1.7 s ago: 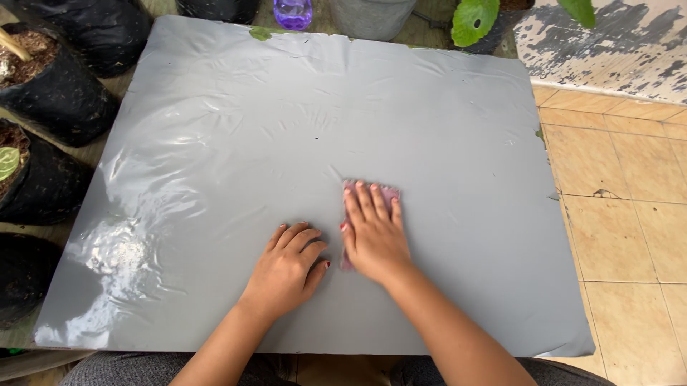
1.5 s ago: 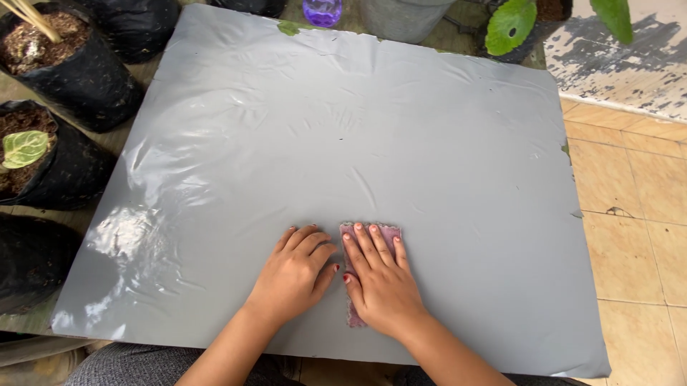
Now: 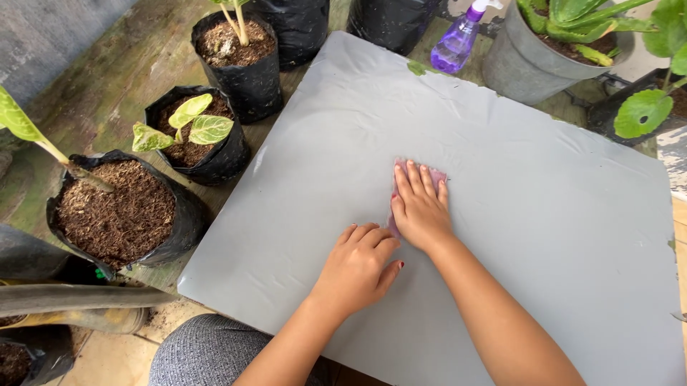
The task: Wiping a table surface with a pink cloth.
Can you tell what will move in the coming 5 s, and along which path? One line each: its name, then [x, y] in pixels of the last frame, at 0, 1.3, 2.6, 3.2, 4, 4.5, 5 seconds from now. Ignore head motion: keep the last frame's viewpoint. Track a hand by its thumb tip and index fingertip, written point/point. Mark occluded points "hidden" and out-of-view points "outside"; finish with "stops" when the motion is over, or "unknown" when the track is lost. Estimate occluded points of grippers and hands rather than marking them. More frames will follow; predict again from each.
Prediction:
pink cloth: [418, 199] [468, 243] [568, 247] [594, 305] [649, 201] [595, 194] [573, 160]
left hand: [396, 264]/[395, 243] [392, 250]/[392, 230] [487, 278]/[497, 261] [485, 240]/[492, 221] [496, 230]/[498, 209] stops
right hand: [398, 198]/[399, 168] [448, 238]/[459, 206] [555, 231]/[574, 211] [576, 290]/[592, 265] [638, 187]/[662, 175] [580, 181]/[595, 162] [561, 149]/[573, 129]

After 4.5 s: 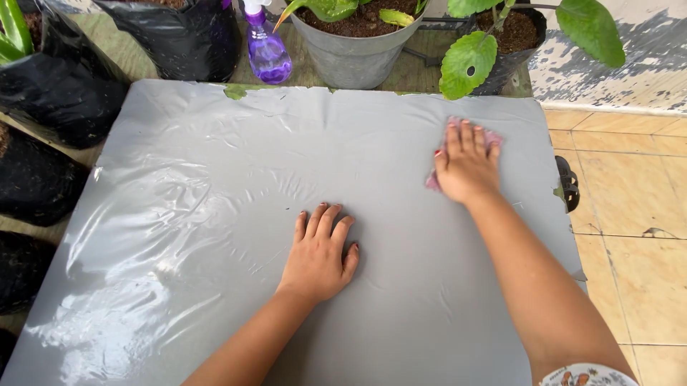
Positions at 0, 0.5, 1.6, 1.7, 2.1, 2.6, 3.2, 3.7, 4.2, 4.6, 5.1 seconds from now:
pink cloth: [464, 158] [431, 129] [380, 133] [375, 147] [363, 185] [318, 165] [284, 117] [245, 154] [226, 125] [228, 164] [182, 178]
left hand: [350, 246]/[346, 222] [354, 246]/[347, 220] [351, 248]/[344, 219] [351, 249]/[344, 220] [337, 248]/[340, 234] [241, 219]/[231, 195] [238, 219]/[224, 194] [242, 218]/[204, 177] [235, 216]/[200, 172] [207, 216]/[178, 182] [157, 234]/[141, 210]
right hand: [442, 150]/[454, 123] [412, 123]/[420, 96] [359, 130]/[368, 102] [352, 144]/[360, 116] [338, 193]/[342, 161] [295, 167]/[293, 137] [259, 116]/[262, 89] [230, 165]/[213, 139] [203, 130]/[197, 105] [211, 177]/[196, 151] [160, 187]/[145, 163]

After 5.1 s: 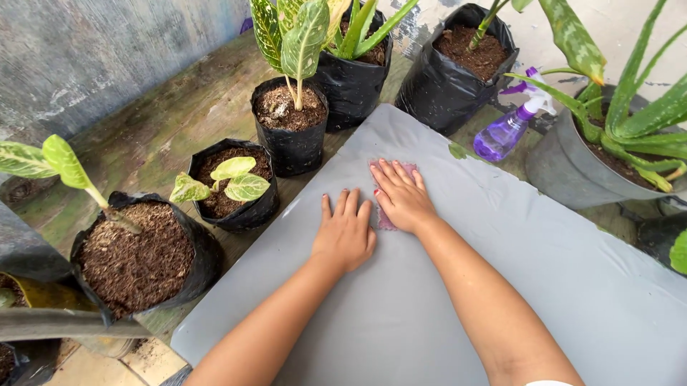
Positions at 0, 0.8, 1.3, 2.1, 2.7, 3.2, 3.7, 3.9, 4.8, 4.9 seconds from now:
pink cloth: [396, 195] [397, 142] [396, 161] [403, 225] [388, 303] [385, 213] [362, 225] [389, 253] [452, 269] [460, 291]
left hand: [368, 231]/[363, 204] [371, 233]/[365, 205] [372, 234]/[367, 205] [366, 220]/[370, 207] [343, 295]/[342, 265] [352, 277]/[350, 247] [353, 269]/[350, 250] [366, 279]/[367, 259] [380, 294]/[380, 271] [381, 294]/[381, 271]
right hand: [378, 192]/[374, 167] [382, 137]/[387, 117] [380, 157]/[378, 133] [386, 220]/[386, 193] [368, 299]/[364, 264] [366, 209]/[368, 181] [341, 227]/[340, 199] [371, 262]/[368, 225] [432, 261]/[439, 232] [439, 284]/[446, 253]

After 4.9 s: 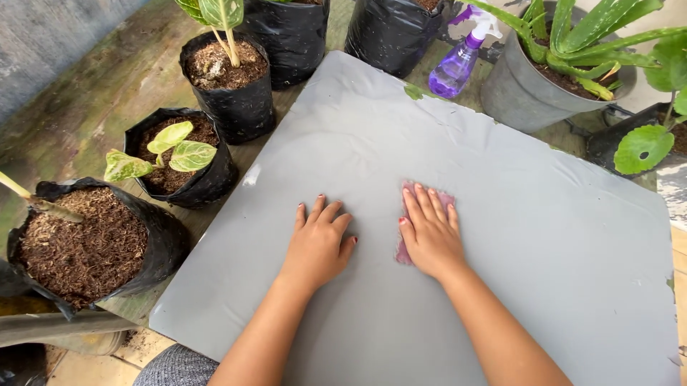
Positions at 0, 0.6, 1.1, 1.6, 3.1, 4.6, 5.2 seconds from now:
pink cloth: [425, 224] [455, 172] [499, 260] [509, 251] [634, 312] [630, 377] [607, 369]
left hand: [349, 241]/[346, 219] [350, 239]/[349, 219] [373, 270]/[370, 241] [418, 310]/[424, 278] [499, 333]/[513, 307] [488, 359]/[494, 336] [469, 372]/[475, 352]
right hand: [405, 221]/[408, 191] [438, 164]/[449, 143] [479, 250]/[492, 223] [488, 242]/[497, 215] [617, 292]/[640, 275] [608, 356]/[639, 340] [587, 346]/[612, 326]

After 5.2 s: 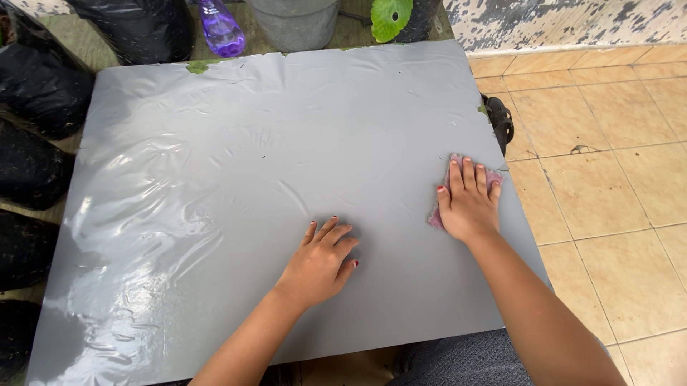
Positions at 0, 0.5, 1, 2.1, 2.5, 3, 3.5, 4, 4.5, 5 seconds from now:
pink cloth: [465, 195] [414, 247] [373, 174] [286, 161] [241, 256] [191, 184] [175, 278] [128, 253] [222, 318] [276, 202]
left hand: [350, 262]/[351, 244] [301, 274]/[302, 253] [283, 274]/[283, 252] [227, 276]/[219, 254] [192, 283]/[178, 259] [156, 283]/[143, 262] [122, 295]/[107, 275] [113, 297]/[94, 270] [182, 285]/[172, 256] [219, 273]/[212, 248]
right hand: [443, 188]/[456, 161] [392, 246]/[391, 212] [352, 174]/[354, 147] [264, 167]/[271, 136] [229, 265]/[209, 229] [175, 193]/[163, 163] [162, 294]/[134, 263] [110, 275]/[80, 245] [208, 338]/[189, 310] [260, 210]/[251, 177]

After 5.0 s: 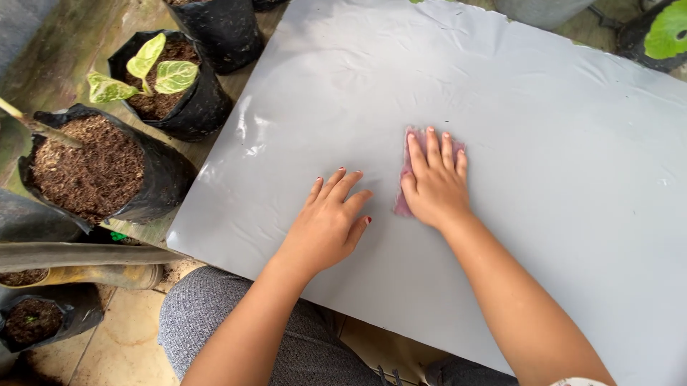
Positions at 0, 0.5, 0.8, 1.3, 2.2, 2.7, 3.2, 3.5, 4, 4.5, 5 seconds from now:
pink cloth: [428, 175] [435, 262] [446, 227] [464, 255] [551, 278] [637, 325] [566, 267] [498, 275] [429, 264] [446, 269] [454, 272]
left hand: [364, 220]/[366, 194] [376, 229]/[380, 206] [384, 234]/[387, 215] [397, 252]/[403, 234] [473, 291]/[481, 278] [514, 319]/[518, 307] [434, 269]/[438, 252] [405, 258]/[411, 240] [394, 247]/[407, 222] [410, 283]/[416, 264] [419, 293]/[420, 290]
right hand: [410, 175]/[415, 136] [414, 267]/[414, 221] [424, 230]/[428, 186] [440, 252]/[449, 213] [527, 269]/[550, 238] [614, 311]/[650, 290] [544, 256]/[566, 229] [472, 269]/[486, 231] [406, 281]/[405, 240] [444, 328]/[445, 295] [477, 316]/[476, 303]

